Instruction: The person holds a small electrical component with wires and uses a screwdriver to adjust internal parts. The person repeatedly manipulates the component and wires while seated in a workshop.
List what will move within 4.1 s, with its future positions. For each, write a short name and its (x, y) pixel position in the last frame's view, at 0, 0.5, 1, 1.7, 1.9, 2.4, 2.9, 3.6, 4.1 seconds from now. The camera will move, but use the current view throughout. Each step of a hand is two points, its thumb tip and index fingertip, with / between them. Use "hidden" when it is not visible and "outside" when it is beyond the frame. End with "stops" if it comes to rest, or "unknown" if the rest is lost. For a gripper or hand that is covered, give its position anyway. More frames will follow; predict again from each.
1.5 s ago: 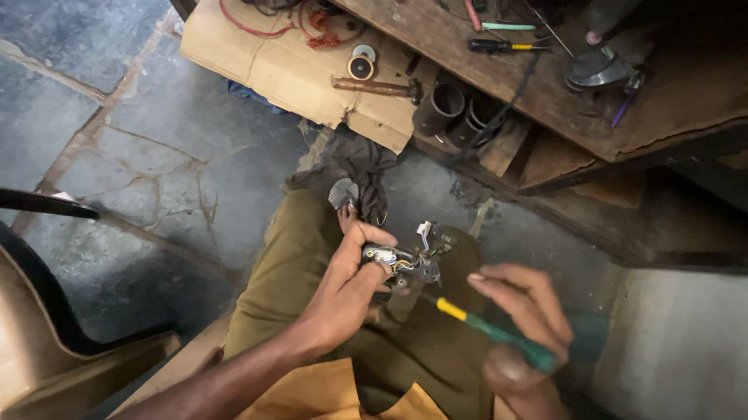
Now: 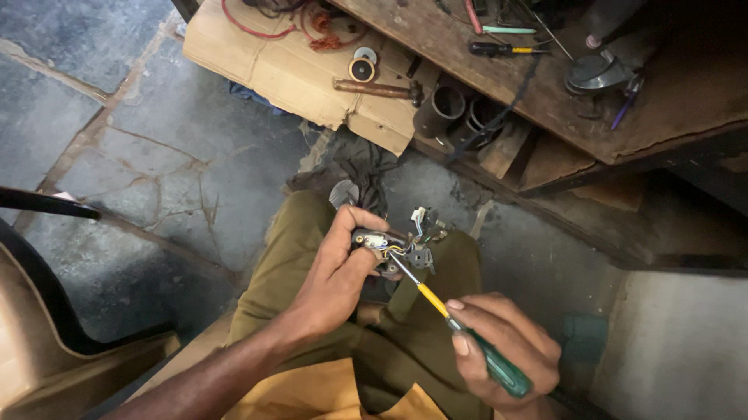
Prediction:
right hand: (461, 330)/(462, 302) (453, 325)/(450, 300) (431, 326)/(437, 302) (435, 316)/(437, 296) (432, 316)/(431, 297) (436, 317)/(434, 300) (429, 315)/(428, 299) (439, 315)/(438, 299) (438, 314)/(436, 299)

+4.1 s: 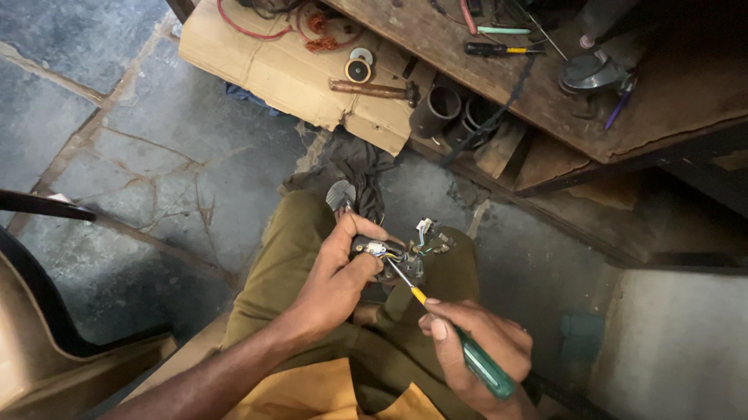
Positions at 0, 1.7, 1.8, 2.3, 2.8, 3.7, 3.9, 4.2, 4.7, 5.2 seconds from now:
small electrical switch assembly with wires: (395, 253) hidden hidden (388, 236) (396, 236) (407, 244) (409, 248) (408, 252) (406, 255) (400, 251)
green and yellow screwdriver: (451, 328) hidden hidden (457, 281) (508, 282) (436, 300) (431, 302) (423, 299) (430, 287) (443, 282)
left hand: (375, 259)/(383, 239) (382, 202)/(385, 180) (383, 208)/(385, 184) (366, 236)/(383, 221) (375, 231)/(395, 224) (389, 230)/(412, 235) (389, 231)/(412, 239) (388, 234)/(412, 246) (397, 259)/(414, 250) (389, 251)/(412, 236)

